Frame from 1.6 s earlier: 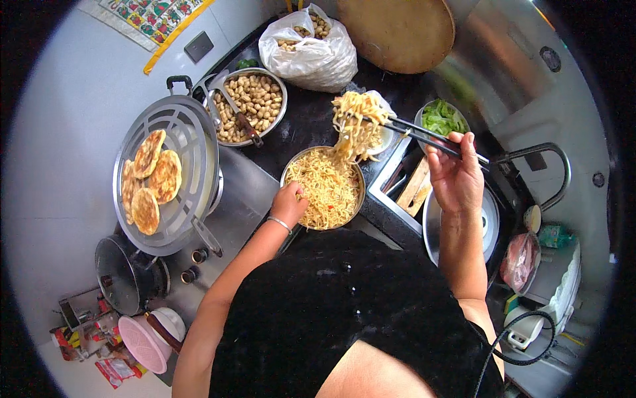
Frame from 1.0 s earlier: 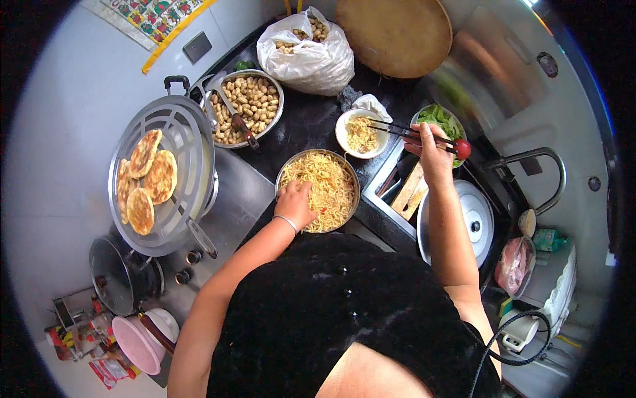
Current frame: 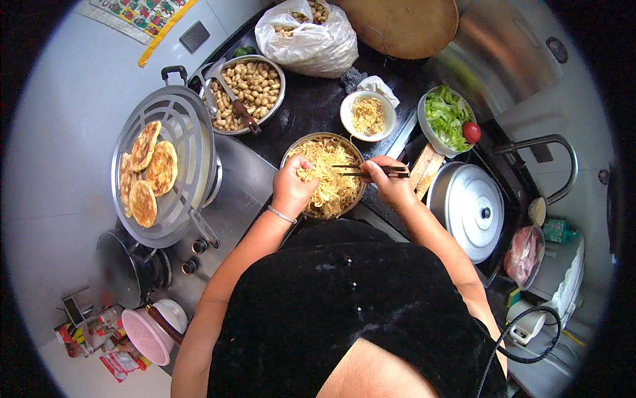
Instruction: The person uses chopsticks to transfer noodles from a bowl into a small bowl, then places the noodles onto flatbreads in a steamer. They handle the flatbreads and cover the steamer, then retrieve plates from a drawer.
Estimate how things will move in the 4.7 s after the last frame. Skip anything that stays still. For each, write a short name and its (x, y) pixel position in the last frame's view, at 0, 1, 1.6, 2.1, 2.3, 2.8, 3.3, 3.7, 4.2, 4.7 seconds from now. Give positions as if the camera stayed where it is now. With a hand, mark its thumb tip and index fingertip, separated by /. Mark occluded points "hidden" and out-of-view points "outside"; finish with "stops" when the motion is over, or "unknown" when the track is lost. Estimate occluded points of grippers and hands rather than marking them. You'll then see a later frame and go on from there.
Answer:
pair of dark chopsticks: (372, 171) (379, 168) (387, 169) (370, 183) (368, 176) (372, 163) (390, 164) (376, 182) (390, 179) (380, 185)
left hand: (314, 178)/(307, 170) (318, 186)/(307, 176) (304, 172)/(296, 162) (315, 173)/(308, 163) (317, 171)/(311, 162) (304, 156)/(294, 144) (321, 184)/(306, 162) (317, 182)/(309, 167) (318, 177)/(312, 162) (329, 190)/(323, 180)
right hand: (367, 165)/(364, 168) (361, 161)/(360, 164) (396, 161)/(388, 164) (361, 177)/(358, 183) (359, 170)/(357, 174) (364, 157)/(361, 161) (401, 153)/(393, 157) (380, 173)/(376, 179) (397, 171)/(391, 174) (381, 180)/(377, 184)

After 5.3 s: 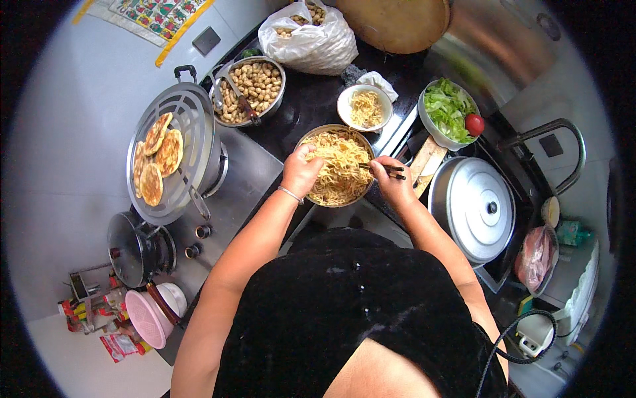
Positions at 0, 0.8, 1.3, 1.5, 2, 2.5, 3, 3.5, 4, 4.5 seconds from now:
pair of dark chopsticks: (382, 169) (398, 165) (380, 182) (381, 178) (384, 168) (391, 169) (368, 176) (370, 173) (391, 170) (389, 161)
large clump of noodles: hidden hidden hidden hidden hidden (321, 163) (320, 162) (316, 150) (308, 156) (294, 153)
left hand: (321, 160)/(319, 152) (306, 169)/(296, 159) (311, 192)/(310, 190) (307, 191)/(307, 190) (328, 181)/(316, 162) (322, 172)/(322, 164) (320, 171)/(322, 163) (307, 156)/(309, 143) (306, 158)/(304, 152) (290, 150)/(291, 142)
right hand: (373, 165)/(373, 166) (408, 155)/(399, 160) (388, 168)/(380, 173) (398, 165)/(389, 171) (407, 154)/(396, 161) (401, 159)/(394, 164) (363, 176)/(363, 173) (367, 169)/(369, 176) (395, 158)/(390, 167) (423, 149)/(409, 158)

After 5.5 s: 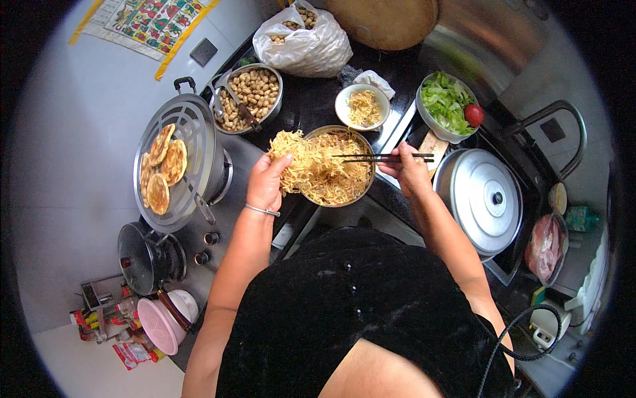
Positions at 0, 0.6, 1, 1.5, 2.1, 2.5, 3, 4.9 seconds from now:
pair of dark chopsticks: (383, 158) (387, 160) (377, 160) (379, 159) (388, 156) (375, 159) (378, 164) (405, 173)
large clump of noodles: (295, 159) (302, 157) (314, 152) (308, 147) (295, 141) (301, 137) (269, 127) (306, 143)
left hand: (289, 155)/(291, 148) (298, 158)/(299, 150) (315, 159)/(313, 148) (303, 152)/(303, 141) (292, 144)/(289, 129) (307, 144)/(299, 128) (270, 133)/(257, 115) (306, 150)/(299, 132)
right hand: (403, 143)/(395, 152) (402, 150)/(392, 152) (375, 150)/(370, 159) (375, 150)/(374, 158) (401, 138)/(391, 149) (384, 144)/(375, 152) (378, 152)/(377, 163) (422, 161)/(409, 170)

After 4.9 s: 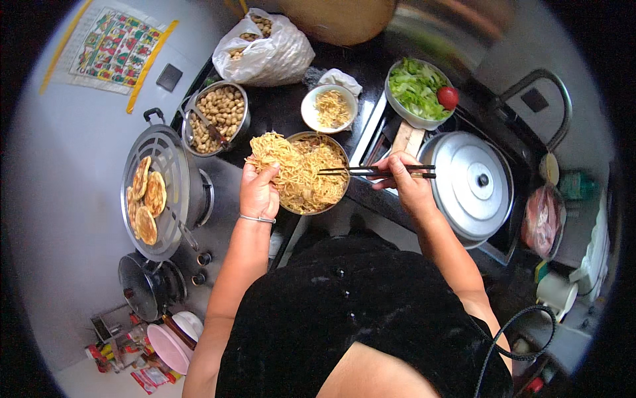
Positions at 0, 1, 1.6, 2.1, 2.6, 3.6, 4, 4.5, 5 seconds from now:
pair of dark chopsticks: (378, 171) (453, 335) (470, 345) (426, 247) (356, 176) (368, 118) (366, 105) (390, 73) (380, 101)
round metal bowl of noodles: (310, 173) (310, 173) (310, 173) (310, 173) (311, 171) (296, 136) (292, 137) (284, 141) (278, 140)
large clump of noodles: (275, 156) (464, 281) hidden hidden hidden hidden hidden hidden hidden
bundle of noodles: hidden hidden hidden hidden hidden (317, 127) (310, 113) (316, 78) (333, 104)
left hand: (276, 163)/(267, 146) (460, 287)/(470, 274) (444, 277)/(450, 267) (320, 216)/(319, 213) (308, 202)/(311, 192) (290, 179)/(291, 161) (288, 180)/(289, 163) (284, 182)/(283, 164) (280, 182)/(278, 166)
right hand: (394, 157)/(383, 167) (465, 343)/(458, 340) (481, 354)/(475, 351) (456, 244)/(442, 243) (358, 161)/(352, 166) (385, 100)/(375, 111) (386, 84)/(377, 96) (412, 57)/(399, 66) (390, 85)/(383, 95)

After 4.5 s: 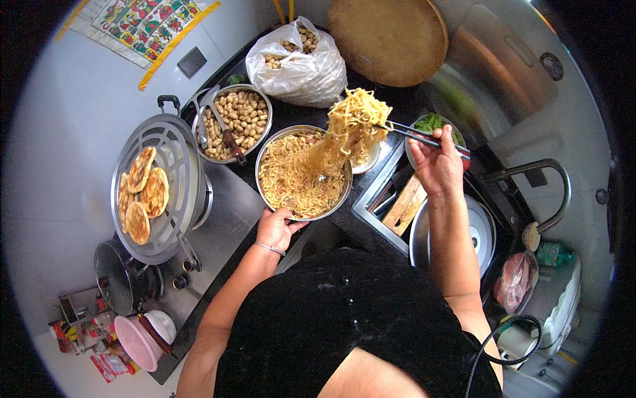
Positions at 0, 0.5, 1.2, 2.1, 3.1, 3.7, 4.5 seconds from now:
pair of dark chopsticks: (425, 137) (401, 153) (395, 146) (383, 146) (364, 196) (378, 183) (388, 167)
round metal bowl of noodles: (304, 173) (299, 171) (301, 167) (328, 164) (327, 158) (311, 148) (304, 148)
bundle of noodles: (356, 121) (356, 144) (359, 149) hidden hidden hidden hidden
left hand: (292, 211)/(293, 192) (288, 211)/(288, 192) (288, 209)/(286, 188) (306, 203)/(302, 180) (308, 196)/(306, 176) (299, 187)/(292, 166) (295, 184)/(287, 166)
right hand: (450, 129)/(435, 134) (415, 141)/(406, 148) (415, 134)/(402, 141) (403, 137)/(389, 142) (355, 200)/(362, 197) (369, 187)/(376, 183) (382, 161)/(386, 160)

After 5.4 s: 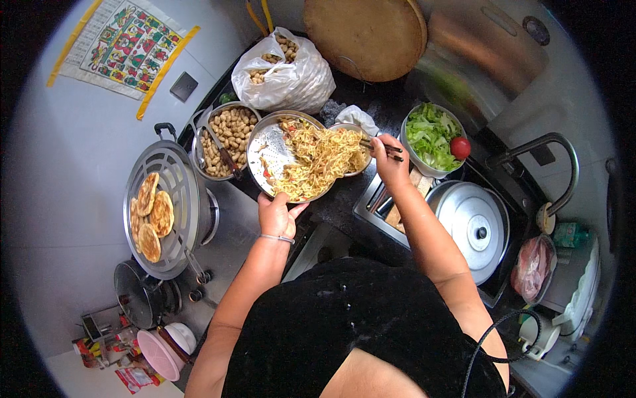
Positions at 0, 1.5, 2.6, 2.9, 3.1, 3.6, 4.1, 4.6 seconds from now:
pair of dark chopsticks: (382, 148) (383, 142) (393, 146) (392, 151) (370, 164) (381, 152) (395, 143) (371, 149)
round metal bowl of noodles: (292, 156) (290, 158) (286, 159) (286, 159) (287, 158) (286, 161) (281, 165) (276, 165)
left hand: (288, 194)/(280, 176) (287, 196)/(279, 178) (283, 195)/(274, 179) (284, 193)/(275, 180) (286, 194)/(276, 178) (285, 198)/(277, 180) (281, 202)/(272, 184) (277, 201)/(267, 184)
right hand: (374, 142)/(375, 145) (403, 129)/(392, 137) (389, 136)/(387, 144) (396, 141)/(388, 147) (368, 158)/(365, 159) (395, 135)/(385, 144) (406, 129)/(396, 138) (366, 140)/(363, 146)

